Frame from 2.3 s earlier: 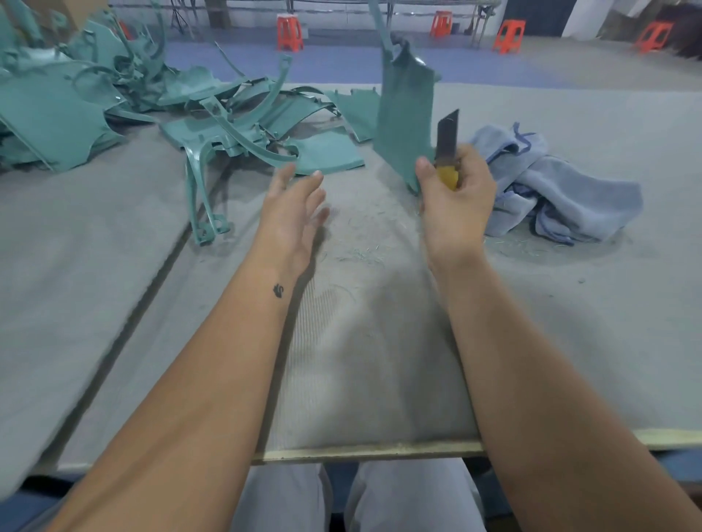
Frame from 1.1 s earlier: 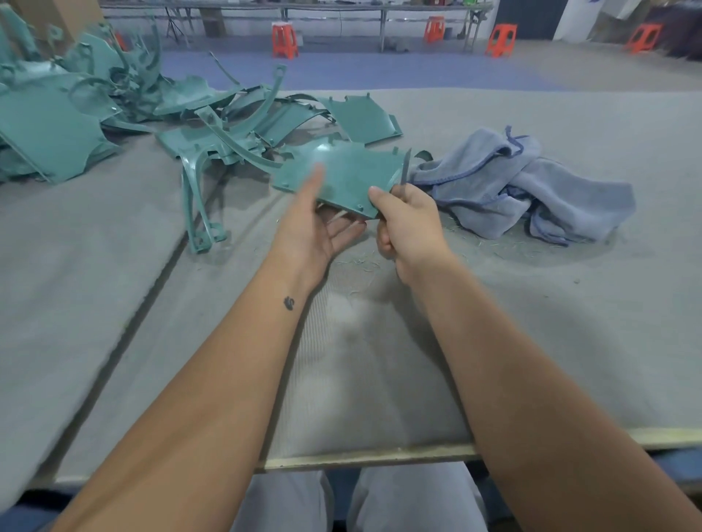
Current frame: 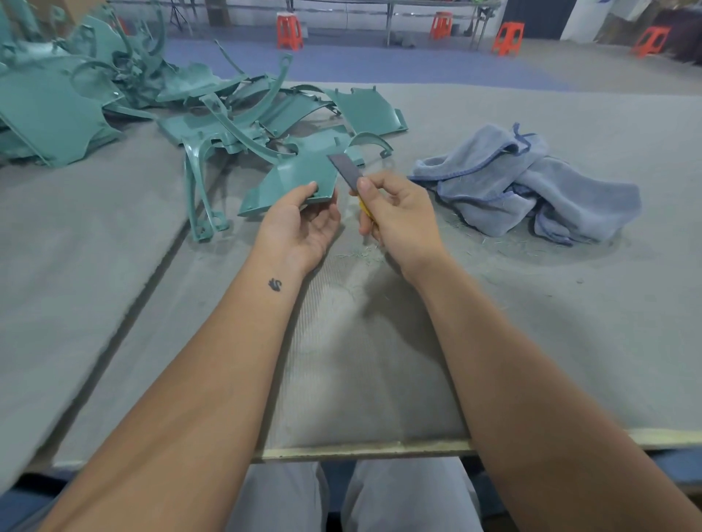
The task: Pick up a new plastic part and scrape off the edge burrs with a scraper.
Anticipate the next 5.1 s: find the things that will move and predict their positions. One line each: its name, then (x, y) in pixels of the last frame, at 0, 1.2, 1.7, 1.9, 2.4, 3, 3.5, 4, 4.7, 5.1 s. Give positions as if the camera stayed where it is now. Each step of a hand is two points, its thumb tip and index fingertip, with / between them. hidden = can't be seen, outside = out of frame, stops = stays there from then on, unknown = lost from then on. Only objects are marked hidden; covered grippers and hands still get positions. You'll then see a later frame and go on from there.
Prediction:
teal plastic part with curved arm: (302, 179) (326, 178) (321, 173) (324, 176) (329, 176) (317, 178) (319, 184) (313, 167) (310, 174) (309, 176)
yellow-handled scraper knife: (358, 189) (379, 187) (358, 204) (373, 192) (389, 183) (344, 206) (362, 181) (338, 208) stops
left hand: (322, 187)/(326, 184) (334, 193)/(341, 187) (330, 192)/(335, 189) (335, 195)/(340, 188) (335, 194)/(340, 188) (335, 187)/(333, 192) (325, 197)/(327, 194) (325, 186)/(326, 187) (324, 192)/(321, 196) (323, 191)/(321, 195)
right hand: (363, 176)/(351, 191) (379, 183)/(373, 197) (358, 195)/(358, 210) (374, 188)/(374, 203) (393, 179)/(390, 193) (341, 204)/(343, 219) (359, 182)/(365, 203) (341, 198)/(353, 228) (341, 194)/(351, 224) (341, 193)/(350, 224)

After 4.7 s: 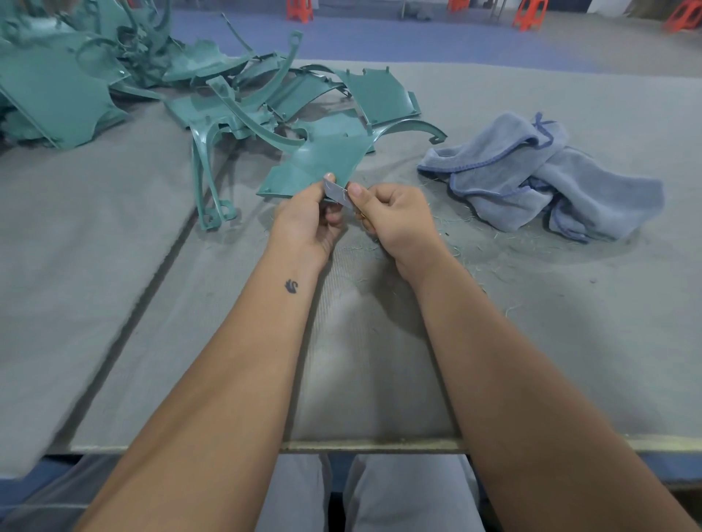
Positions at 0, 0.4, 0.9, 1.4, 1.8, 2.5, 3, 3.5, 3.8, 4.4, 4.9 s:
teal plastic part with curved arm: (319, 163) (319, 166) (319, 167) (316, 171) (319, 169) (321, 168) (325, 165) (316, 170) (310, 172) (303, 167) (298, 173)
yellow-handled scraper knife: (349, 201) (350, 200) (352, 199) (372, 186) (376, 183) (383, 177) (429, 173) (417, 159) (423, 165) (431, 160) (441, 156)
left hand: (333, 182)/(330, 187) (332, 181)/(330, 186) (336, 187)/(334, 185) (336, 186)/(337, 183) (335, 185)/(336, 185) (334, 187)/(333, 186) (325, 186)/(328, 185) (299, 187)/(313, 178) (298, 195)/(296, 191) (303, 160)/(328, 171) (315, 173)/(335, 166)
right hand: (350, 186)/(361, 217) (351, 184)/(360, 217) (354, 184)/(366, 217) (374, 172)/(379, 204) (379, 168)/(382, 199) (387, 161)/(389, 196) (435, 159)/(421, 169) (396, 165)/(404, 170) (410, 175)/(440, 130) (410, 168)/(406, 160) (431, 157)/(427, 165)

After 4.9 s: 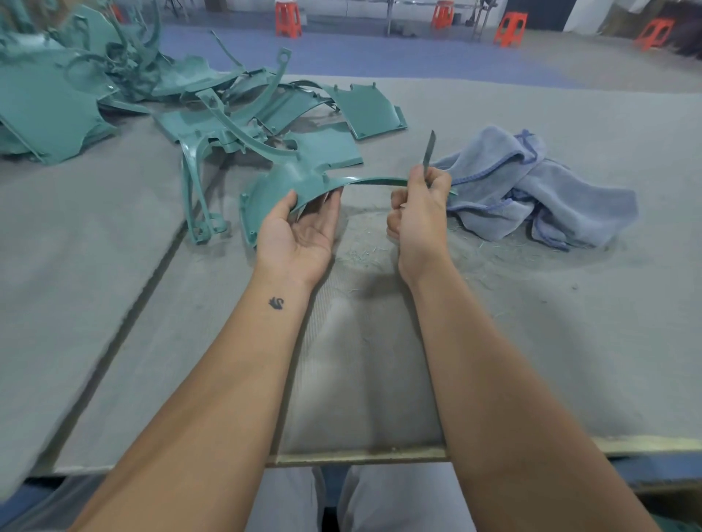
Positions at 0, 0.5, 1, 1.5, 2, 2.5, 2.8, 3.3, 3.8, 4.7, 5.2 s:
teal plastic part with curved arm: (287, 186) (274, 187) (277, 185) (283, 180) (286, 193) (317, 184) (331, 196) (320, 210) (324, 214) (316, 214) (317, 225)
yellow-handled scraper knife: (426, 169) (387, 187) (370, 197) (348, 195) (394, 182) (343, 193) (370, 189) (386, 183) (375, 180) (362, 201) (361, 200)
left hand: (304, 186)/(323, 179) (306, 186)/(316, 177) (311, 192)/(317, 181) (307, 188)/(314, 181) (340, 178)/(350, 206) (320, 183)/(318, 185) (335, 184)/(326, 193) (345, 217)/(340, 200) (364, 208)/(344, 207) (356, 192)/(327, 188) (365, 192)/(332, 211)
right hand: (416, 170)/(412, 177) (393, 178)/(375, 198) (374, 187)/(367, 215) (353, 191)/(350, 214) (395, 176)/(372, 190) (345, 190)/(350, 215) (371, 181)/(369, 207) (384, 174)/(377, 200) (374, 168)/(382, 201) (361, 198)/(361, 216) (363, 195)/(366, 217)

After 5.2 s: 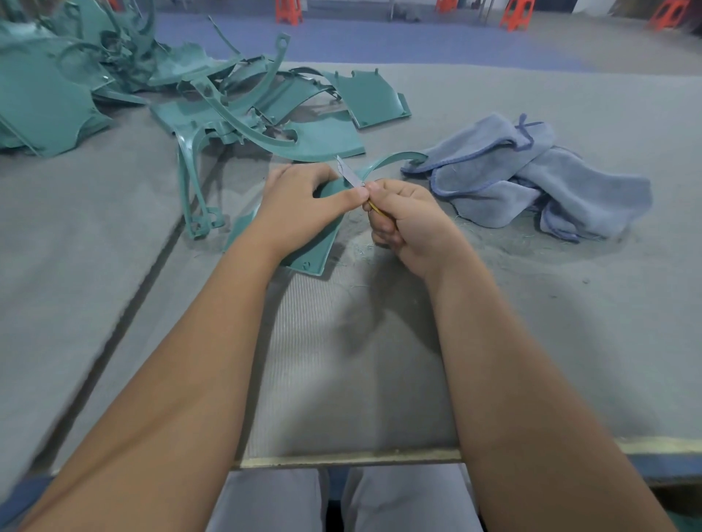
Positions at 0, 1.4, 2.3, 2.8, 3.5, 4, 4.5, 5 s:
teal plastic part with curved arm: (318, 219) (316, 223) (316, 220) (316, 223) (311, 227) (304, 217) (308, 217) (306, 179)
yellow-handled scraper knife: (363, 192) (363, 190) (371, 189) (375, 184) (410, 169) (438, 176) (441, 157) (424, 167)
left hand: (368, 184)/(334, 204) (356, 211)/(351, 201) (357, 212)/(346, 205) (354, 217)/(345, 208) (350, 222)/(343, 213) (339, 214)/(332, 207) (351, 206)/(333, 192) (315, 185)/(322, 162)
right hand: (366, 187)/(369, 210) (368, 188)/(366, 210) (373, 184)/(369, 200) (379, 181)/(374, 195) (411, 170)/(406, 181) (436, 177)/(426, 182) (444, 167)/(442, 172) (422, 173)/(417, 176)

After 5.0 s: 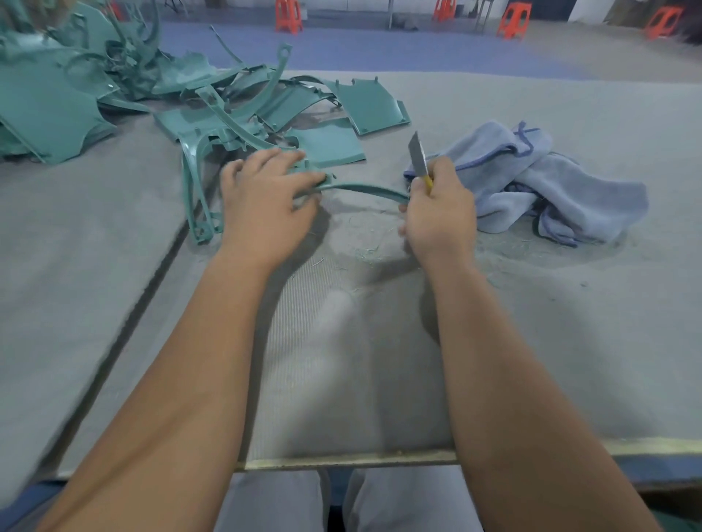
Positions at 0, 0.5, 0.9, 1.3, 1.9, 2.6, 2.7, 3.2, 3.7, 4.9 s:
teal plastic part with curved arm: (307, 184) (279, 134) (274, 164) (345, 83) (359, 115) (326, 112) (339, 116) (346, 115) (378, 119) (360, 121)
yellow-handled scraper knife: (423, 172) (420, 162) (383, 171) (412, 177) (421, 173) (377, 181) (365, 178) (347, 204) (351, 208) (379, 184)
left hand: (317, 190)/(323, 168) (307, 142)/(295, 131) (289, 157)/(280, 143) (300, 166)/(311, 152) (355, 199)/(365, 214) (330, 190)/(339, 197) (327, 187)/(339, 197) (359, 195)/(342, 198) (359, 199)/(362, 201) (357, 196)/(339, 221)
right hand: (421, 178)/(417, 181) (417, 168)/(415, 173) (381, 179)/(386, 179) (403, 183)/(397, 192) (416, 178)/(406, 183) (384, 161)/(352, 189) (369, 171)/(353, 193) (351, 197)/(338, 219) (355, 200)/(352, 223) (385, 181)/(377, 199)

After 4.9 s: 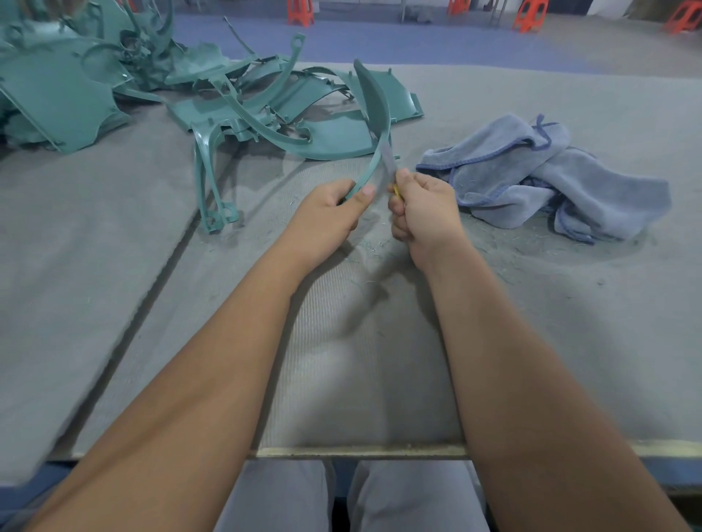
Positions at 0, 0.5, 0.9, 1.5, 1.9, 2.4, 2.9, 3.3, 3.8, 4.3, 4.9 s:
teal plastic part with curved arm: (375, 110) (369, 108) (384, 119) (385, 136) (414, 119) (400, 124) (394, 123) (373, 130) (372, 108) (401, 125) (404, 126)
yellow-handled scraper knife: (393, 176) (370, 189) (377, 182) (363, 193) (356, 203) (364, 191) (395, 174) (385, 170) (360, 181) (358, 197) (364, 193)
left hand: (370, 187)/(352, 212) (345, 170)/(355, 187) (333, 154)/(358, 170) (358, 180)/(356, 200) (373, 192)/(385, 184) (367, 195)/(378, 197) (343, 214)/(367, 194) (330, 161)/(349, 171) (344, 179)/(362, 186) (350, 202)/(352, 209) (364, 190)/(358, 209)
right hand: (398, 173)/(390, 191) (374, 179)/(372, 201) (375, 175)/(373, 196) (363, 185)/(364, 207) (360, 202)/(354, 222) (368, 185)/(372, 208) (398, 172)/(393, 191) (385, 165)/(382, 189) (366, 179)/(368, 201) (359, 185)/(366, 211) (367, 182)/(373, 210)

